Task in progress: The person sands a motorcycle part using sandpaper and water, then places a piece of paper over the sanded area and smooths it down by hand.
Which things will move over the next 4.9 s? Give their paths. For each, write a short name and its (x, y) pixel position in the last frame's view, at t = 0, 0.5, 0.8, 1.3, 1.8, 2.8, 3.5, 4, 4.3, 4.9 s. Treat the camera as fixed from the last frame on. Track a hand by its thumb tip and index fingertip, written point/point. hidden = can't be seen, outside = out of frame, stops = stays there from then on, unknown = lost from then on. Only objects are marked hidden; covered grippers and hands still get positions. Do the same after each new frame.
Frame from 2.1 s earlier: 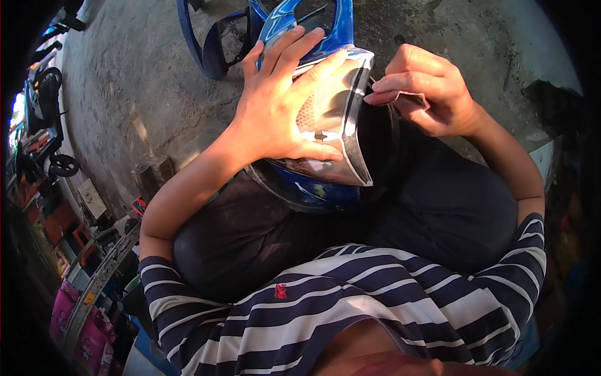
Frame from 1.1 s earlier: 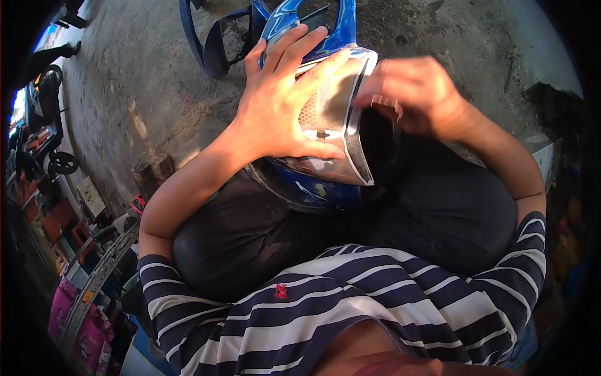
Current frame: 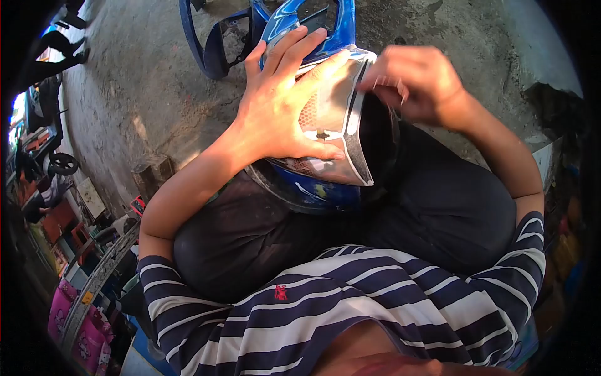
reddish-brown sandpaper piece: (387, 86) (375, 118) (380, 104) (374, 136) (375, 113) (387, 60) (369, 122) (369, 108) (370, 120) (374, 102)
right hand: (379, 101)/(370, 90) (373, 112)/(371, 102) (376, 101)/(375, 94) (379, 121)/(370, 115) (375, 108)/(367, 95) (373, 90)/(372, 75) (367, 119)/(368, 107) (369, 106)/(367, 93) (367, 121)/(370, 108) (369, 117)/(378, 105)

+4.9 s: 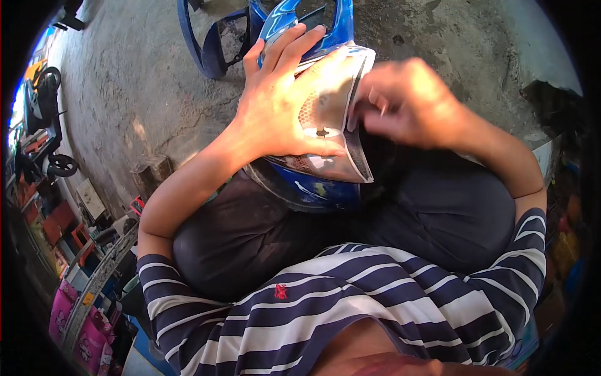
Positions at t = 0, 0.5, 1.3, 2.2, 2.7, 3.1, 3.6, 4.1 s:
reddish-brown sandpaper piece: (372, 100) (368, 118) (377, 87) (389, 62) (390, 72) (360, 124) (360, 134) (362, 125)
right hand: (367, 115)/(375, 103) (364, 124)/(360, 114) (354, 109)/(356, 107) (364, 81)/(364, 85) (388, 93)/(373, 76) (378, 122)/(359, 102) (381, 122)/(366, 105) (376, 116)/(365, 102)

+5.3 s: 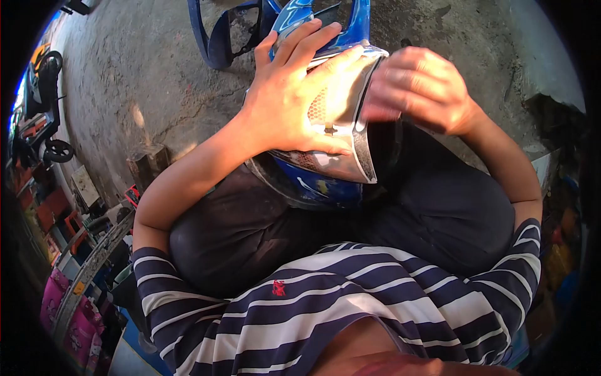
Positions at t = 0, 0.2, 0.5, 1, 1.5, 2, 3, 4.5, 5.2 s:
reddish-brown sandpaper piece: (377, 111) (368, 149) (369, 150) (367, 145) (374, 120) (379, 107) (366, 145) (370, 138) (369, 140)
right hand: (388, 117)/(376, 99) (384, 133)/(371, 120) (383, 137)/(369, 124) (388, 131)/(374, 117) (391, 121)/(380, 101) (388, 115)/(379, 96) (380, 130)/(375, 113) (389, 122)/(378, 107) (385, 124)/(376, 111)

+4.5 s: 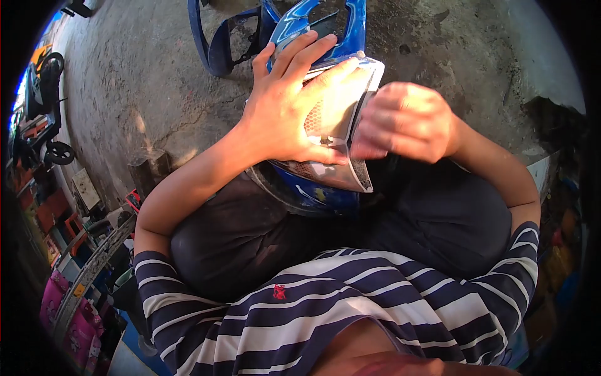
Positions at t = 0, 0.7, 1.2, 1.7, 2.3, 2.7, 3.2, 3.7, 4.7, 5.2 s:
reddish-brown sandpaper piece: (366, 149) (365, 150) (374, 121) (365, 136) (374, 115) (363, 139) (370, 118) (372, 118) (375, 115) (372, 138)
right hand: (385, 133)/(374, 118) (381, 135)/(372, 122) (387, 125)/(376, 105) (383, 131)/(371, 112) (390, 109)/(382, 92) (373, 126)/(374, 112) (384, 118)/(373, 99) (384, 117)/(373, 100) (381, 115)/(374, 99) (383, 126)/(374, 114)

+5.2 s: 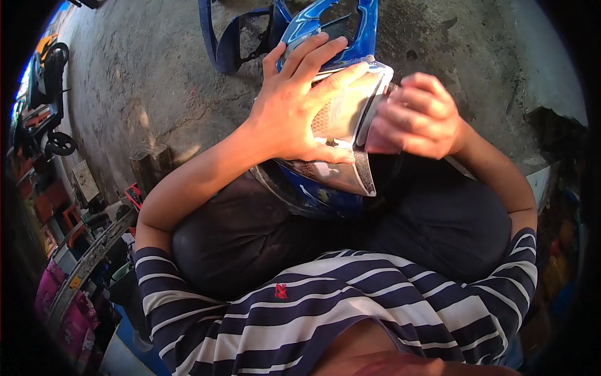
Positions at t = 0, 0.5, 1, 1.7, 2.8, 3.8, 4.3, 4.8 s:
reddish-brown sandpaper piece: (380, 142) (376, 143) (381, 126) (379, 145) (380, 126) (390, 111) (388, 113) (386, 122)
right hand: (391, 131)/(384, 119) (386, 133)/(378, 120) (383, 122)/(382, 105) (386, 135)/(380, 123) (383, 121)/(383, 108) (382, 112)/(387, 92) (388, 111)/(388, 94) (386, 114)/(388, 99)

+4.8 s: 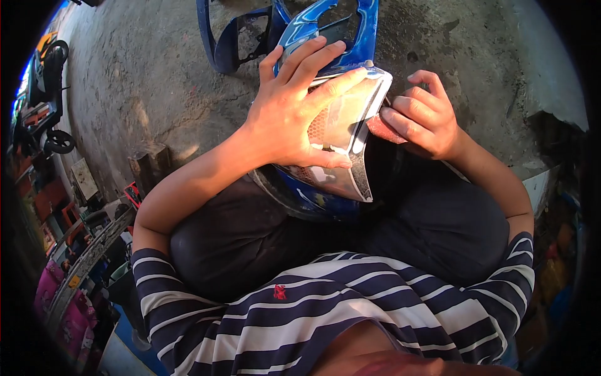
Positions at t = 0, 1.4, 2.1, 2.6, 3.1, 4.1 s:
reddish-brown sandpaper piece: (385, 129) (386, 112) (390, 91) (385, 106) (394, 103) (387, 109)
right hand: (385, 120)/(387, 106) (374, 108)/(387, 96) (395, 94)/(394, 74) (389, 105)/(390, 90) (391, 107)/(392, 89) (393, 110)/(390, 92)

